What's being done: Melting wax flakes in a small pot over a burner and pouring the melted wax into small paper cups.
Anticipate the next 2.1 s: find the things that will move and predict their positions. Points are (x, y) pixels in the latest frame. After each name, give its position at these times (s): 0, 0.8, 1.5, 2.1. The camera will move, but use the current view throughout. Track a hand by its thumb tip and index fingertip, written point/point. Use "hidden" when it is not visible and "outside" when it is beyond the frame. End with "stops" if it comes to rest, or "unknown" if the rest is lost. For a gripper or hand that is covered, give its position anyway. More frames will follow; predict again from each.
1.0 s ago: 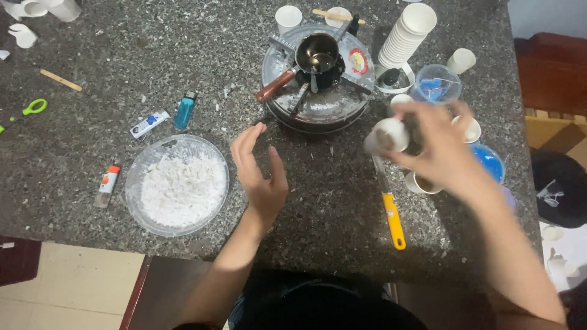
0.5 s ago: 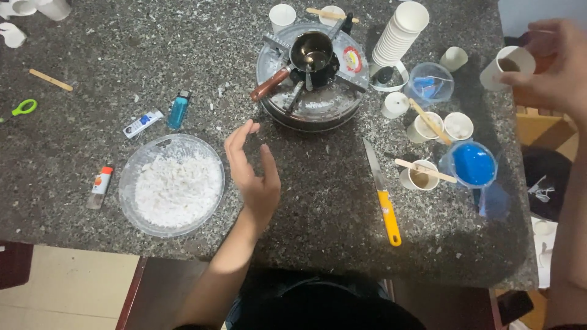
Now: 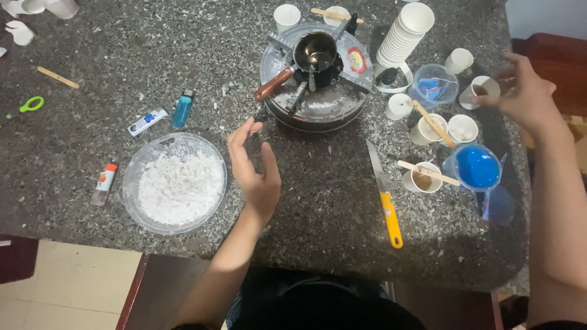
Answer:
small metal pot with wooden handle: (315, 55) (315, 55) (307, 63) (300, 43)
metal spoon: (312, 74) (312, 74) (344, 53) (420, 71)
left hand: (263, 143)/(251, 122) (227, 200)/(217, 184) (271, 105)/(254, 79) (261, 79)/(263, 70)
right hand: (468, 100)/(504, 54) (392, 103)/(389, 65) (369, 47)/(363, 45) (479, 81)/(461, 71)

